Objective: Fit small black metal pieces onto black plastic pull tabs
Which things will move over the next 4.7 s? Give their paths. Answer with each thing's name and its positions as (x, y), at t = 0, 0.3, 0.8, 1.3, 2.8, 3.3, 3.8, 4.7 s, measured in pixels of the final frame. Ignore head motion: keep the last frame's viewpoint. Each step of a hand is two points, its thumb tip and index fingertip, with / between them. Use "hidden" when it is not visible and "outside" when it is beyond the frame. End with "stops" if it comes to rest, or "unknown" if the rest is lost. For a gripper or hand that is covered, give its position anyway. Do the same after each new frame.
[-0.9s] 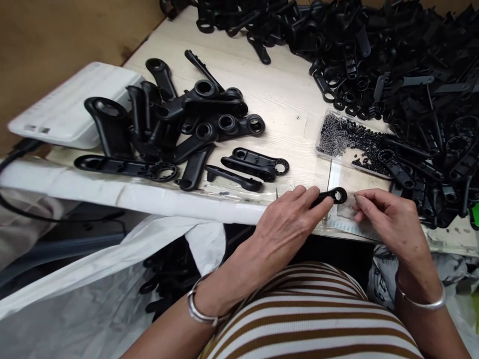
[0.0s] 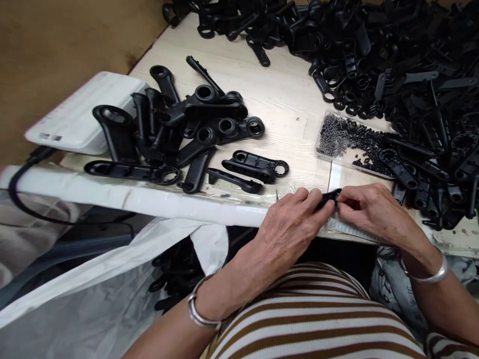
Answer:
black plastic pull tab: (326, 197) (326, 198) (329, 199) (336, 198) (456, 220) hidden hidden hidden
black plastic pull tab: (249, 171) (249, 171) (249, 171) (249, 171) (249, 171) (263, 172) (294, 180) (319, 196)
right hand: (340, 205)/(344, 214) (343, 206)/(349, 217) (359, 205)/(349, 202) (351, 204)/(353, 179) (475, 217)/outside unknown

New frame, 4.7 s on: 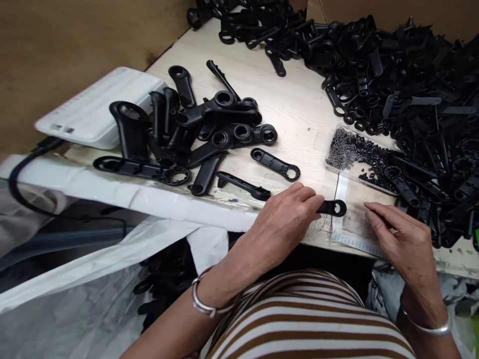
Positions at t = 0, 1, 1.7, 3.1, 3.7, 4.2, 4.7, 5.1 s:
small black metal piece: hidden hidden hidden (384, 185) (362, 205) (358, 210) stops
left hand: (315, 212)/(319, 209) (313, 212)/(319, 210) (316, 213)/(319, 211) (357, 160)/(359, 167) (371, 210)/(356, 199) (366, 219)/(356, 212) (357, 217)/(358, 213) (326, 212)/(334, 208)
right hand: (371, 216)/(363, 206) (340, 215)/(335, 220) (368, 202)/(359, 197) (384, 189)/(383, 186) (359, 212)/(365, 207) (358, 214)/(359, 215) (362, 213)/(353, 215) (361, 210)/(357, 214)

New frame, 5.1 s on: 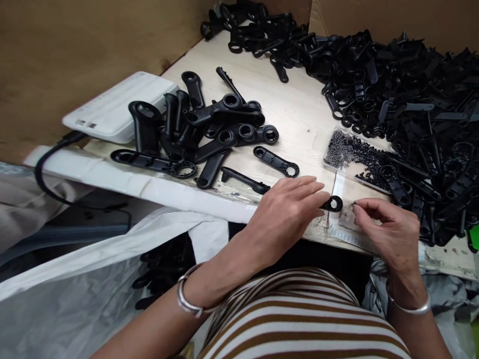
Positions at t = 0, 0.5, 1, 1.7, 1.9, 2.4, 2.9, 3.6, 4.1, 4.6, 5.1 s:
black plastic pull tab: (328, 203) (331, 208) (331, 207) (333, 207) (334, 207) (327, 207) (328, 205) (335, 206) (367, 217) (470, 176) hidden
small black metal piece: (352, 204) (340, 211) hidden hidden hidden hidden hidden hidden hidden hidden hidden
left hand: (322, 207)/(330, 203) (317, 217)/(323, 214) (317, 213)/(324, 214) (318, 213)/(324, 215) (316, 211)/(325, 216) (316, 213)/(325, 216) (308, 212)/(329, 216) (314, 216)/(339, 213) (343, 228)/(358, 216) unknown
right hand: (356, 206)/(352, 210) (346, 215)/(341, 218) (337, 215)/(336, 224) (339, 213)/(338, 223) (340, 214)/(339, 225) (336, 212)/(335, 221) (355, 209)/(351, 199) (345, 214)/(348, 192) (384, 204)/(380, 182) outside (385, 181)/(388, 161)

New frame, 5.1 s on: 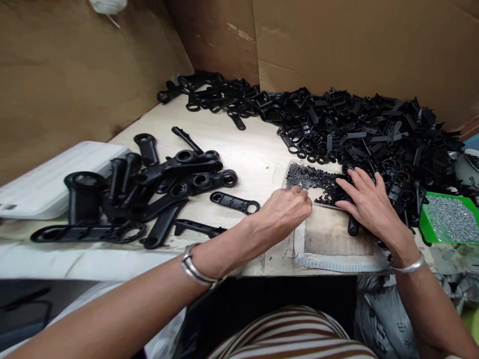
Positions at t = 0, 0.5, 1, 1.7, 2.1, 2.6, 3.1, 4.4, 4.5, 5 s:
black plastic pull tab: (234, 202) (234, 202) (234, 202) (233, 204) (259, 220) (284, 234) (280, 239) (277, 241) stops
clear tray of small metal pieces: (314, 184) (301, 190) (297, 191) stops
small black metal piece: hidden hidden hidden hidden hidden hidden hidden (316, 200) (314, 200) (297, 201)
left hand: (291, 206)/(297, 211) (278, 212)/(284, 220) (267, 226)/(273, 231) (221, 203)/(223, 213) (251, 228)/(254, 227) (275, 243)/(279, 242) (268, 230)/(270, 235) (278, 189)/(286, 194) (278, 190)/(286, 193) (276, 189)/(281, 191)
right hand: (340, 199)/(339, 181) (352, 190)/(352, 183) (349, 196)/(353, 183) (348, 208)/(343, 192) (322, 228)/(319, 211) (317, 231)/(315, 219) (311, 200)/(308, 204) (317, 201)/(315, 199) (315, 202)/(314, 200) (295, 204)/(296, 200)

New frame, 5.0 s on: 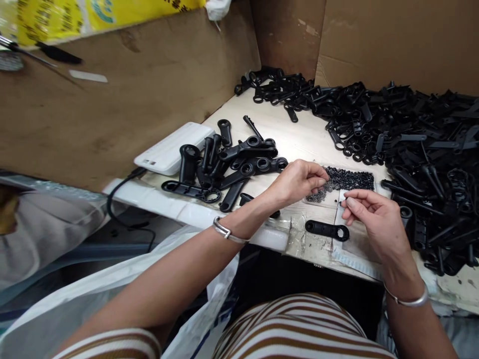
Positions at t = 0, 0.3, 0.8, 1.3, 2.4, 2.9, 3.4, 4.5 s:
small black metal piece: (345, 197) (336, 189) (345, 199) (351, 216) (352, 220) (351, 231) (349, 236) hidden
left hand: (323, 182)/(328, 185) (324, 182)/(331, 184) (339, 196)/(337, 191) (359, 220)/(346, 207) (355, 225)/(355, 220) (325, 231)/(327, 230) (323, 240)/(325, 246) (323, 243)/(325, 247)
right hand: (344, 200)/(343, 196) (334, 191)/(336, 189) (348, 200)/(347, 193) (354, 222)/(354, 218) (356, 229)/(349, 224) (354, 235)/(351, 236) (354, 238)/(350, 241) (345, 234)/(344, 246)

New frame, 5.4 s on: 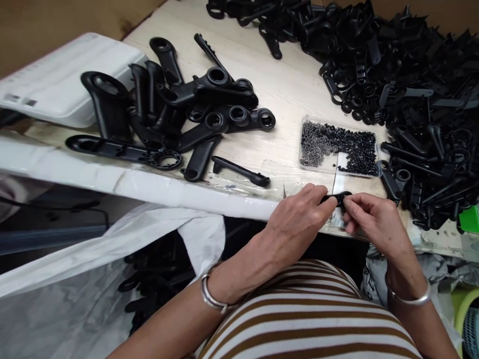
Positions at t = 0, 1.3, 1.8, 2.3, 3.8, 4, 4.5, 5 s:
black plastic pull tab: (241, 171) (241, 171) (249, 174) (297, 177) (335, 195) (334, 195) (333, 195) (339, 196)
left hand: (316, 206)/(328, 208) (336, 215)/(347, 206) (240, 167)/(246, 176) (285, 175)/(295, 173) (319, 201)/(332, 197) (321, 201)/(329, 198) (321, 200)/(324, 201) (326, 201)/(331, 202)
right hand: (343, 200)/(341, 211) (350, 201)/(351, 179) (430, 172)/(424, 149) unknown

